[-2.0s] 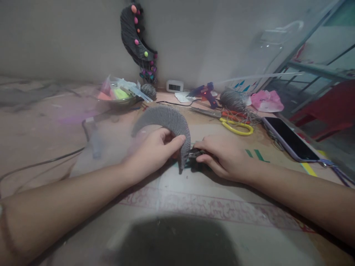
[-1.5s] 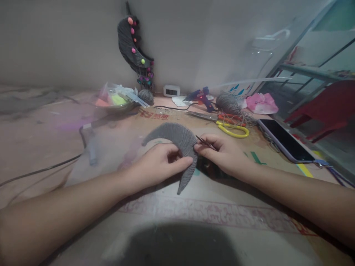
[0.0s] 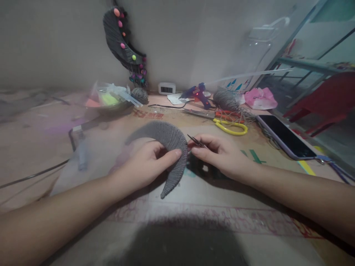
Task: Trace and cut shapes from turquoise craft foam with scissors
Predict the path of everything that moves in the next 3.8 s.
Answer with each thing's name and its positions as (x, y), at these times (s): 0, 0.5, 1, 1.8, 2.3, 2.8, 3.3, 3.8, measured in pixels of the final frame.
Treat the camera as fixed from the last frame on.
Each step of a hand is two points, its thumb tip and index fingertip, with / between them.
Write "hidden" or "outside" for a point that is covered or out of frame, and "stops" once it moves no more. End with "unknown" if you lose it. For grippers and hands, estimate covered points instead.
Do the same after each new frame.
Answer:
left hand: (183, 151)/(169, 167) (179, 146)/(166, 162) (178, 145)/(163, 160) (180, 148)/(172, 163) (179, 146)/(165, 161) (178, 147)/(163, 161) (180, 148)/(172, 159) (177, 143)/(164, 158)
right hand: (189, 150)/(187, 153) (195, 150)/(191, 147) (195, 150)/(191, 148) (195, 151)/(191, 147) (195, 152)/(191, 146) (194, 152)/(190, 148) (195, 144)/(191, 138) (196, 146)/(190, 138)

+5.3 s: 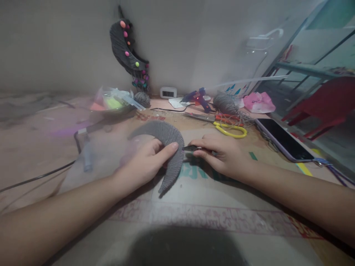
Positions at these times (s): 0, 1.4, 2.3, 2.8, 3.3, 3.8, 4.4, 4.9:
small black thread snips: (192, 149) (198, 138) (199, 144) (195, 147) (194, 147) (193, 148) (194, 148) (201, 140)
left hand: (178, 144)/(165, 158) (179, 139)/(168, 154) (179, 143)/(169, 152) (181, 150)/(171, 156) (182, 150)/(177, 153) (181, 151)/(178, 155) (182, 152)/(177, 156) (180, 147)/(170, 156)
right hand: (194, 151)/(188, 148) (196, 144)/(191, 141) (198, 146)/(193, 148) (196, 149)/(192, 148) (196, 149)/(192, 149) (194, 150)/(191, 150) (193, 150)/(193, 150) (198, 145)/(195, 141)

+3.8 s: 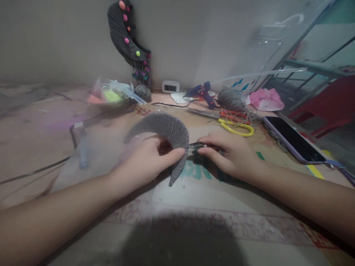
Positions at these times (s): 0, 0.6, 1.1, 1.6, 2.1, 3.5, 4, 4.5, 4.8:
gray yarn-wrapped crescent: (176, 129) (176, 132) (175, 131) (183, 137) (181, 139) (180, 138) (177, 137) (177, 135) (176, 133)
small black thread snips: (197, 146) (199, 146) (207, 138) (206, 139) (207, 140) (207, 142) (203, 139) (201, 142) (205, 129)
left hand: (185, 150)/(181, 154) (186, 151)/(180, 155) (184, 145)/(172, 154) (189, 155)/(183, 161) (186, 148)/(173, 166) (186, 148)/(168, 167) (180, 145)/(170, 161) (183, 143)/(171, 160) (184, 144)/(169, 162)
right hand: (199, 148)/(195, 149) (198, 149)/(197, 149) (204, 143)/(200, 139) (190, 148)/(195, 149) (187, 151)/(192, 155) (190, 153)/(191, 157) (204, 142)/(196, 139) (201, 147)/(195, 143) (204, 130)/(198, 137)

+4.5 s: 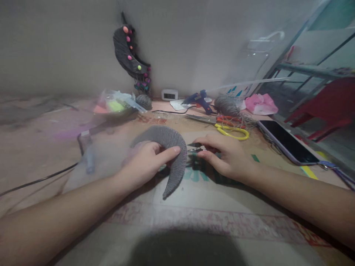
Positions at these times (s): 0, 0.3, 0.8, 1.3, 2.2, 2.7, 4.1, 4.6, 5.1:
gray yarn-wrapped crescent: (175, 140) (174, 139) (170, 135) (165, 132) (189, 134) (190, 134) (189, 138) stops
small black thread snips: (197, 147) (201, 134) (201, 136) (201, 133) (212, 146) (211, 147) (208, 150) stops
left hand: (181, 148)/(170, 164) (182, 149)/(168, 166) (172, 148)/(154, 163) (172, 137)/(157, 157) (197, 140)/(191, 147) (197, 142)/(186, 154) (195, 147)/(191, 154) (195, 148)/(190, 155) (196, 149)/(188, 159)
right hand: (197, 151)/(193, 148) (199, 135)/(195, 142) (199, 136)/(193, 144) (200, 135)/(193, 141) (214, 150)/(208, 146) (213, 151)/(207, 149) (210, 153)/(206, 151) stops

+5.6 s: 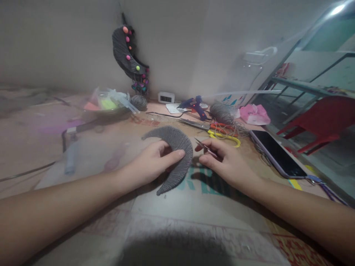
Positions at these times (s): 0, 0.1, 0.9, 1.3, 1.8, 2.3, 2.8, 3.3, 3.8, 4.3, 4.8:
gray yarn-wrapped crescent: (182, 143) (180, 145) (183, 147) (182, 147) (178, 142) (178, 142) (178, 143) (179, 146) (187, 156) (187, 170) (187, 187)
small black thread snips: (206, 148) (202, 155) (203, 156) (203, 157) (202, 155) (199, 156) (199, 158) (208, 155) (207, 158) (207, 158) (206, 162)
left hand: (188, 151)/(177, 165) (188, 153)/(176, 167) (190, 160)/(185, 169) (190, 161)/(176, 172) (186, 153)/(172, 168) (186, 154)/(171, 169) (187, 155)/(172, 170) (187, 158)/(170, 172) (192, 163)/(173, 174) (181, 148)/(175, 168) (184, 160)/(172, 181)
right hand: (195, 157)/(195, 153) (189, 162)/(193, 163) (188, 165)/(193, 168) (189, 164)/(195, 169) (204, 158)/(196, 153) (202, 160)/(195, 154) (200, 160)/(195, 158) (207, 160)/(198, 156) (190, 162)/(199, 171) stops

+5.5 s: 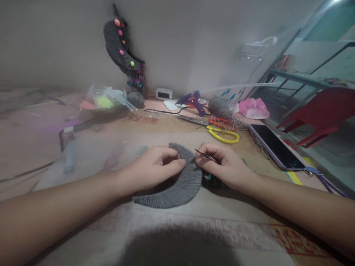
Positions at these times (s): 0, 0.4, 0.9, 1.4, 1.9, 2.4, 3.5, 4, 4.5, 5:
gray yarn-wrapped crescent: (187, 183) (185, 185) (184, 187) (183, 190) stops
small black thread snips: (205, 155) (196, 158) (195, 157) (196, 159) (197, 157) (196, 161) stops
left hand: (185, 161)/(173, 174) (184, 161)/(171, 173) (184, 165)/(169, 174) (184, 168)/(170, 176) (184, 165)/(170, 174) (182, 170)/(170, 178) stops
right hand: (191, 157)/(201, 166) (202, 161)/(194, 153) (198, 161)/(193, 153) (198, 163)/(194, 156) (200, 162)/(195, 154) (198, 165)/(194, 157) (197, 166)/(195, 158) (197, 166)/(192, 156) (198, 166)/(192, 159) (200, 165)/(192, 157)

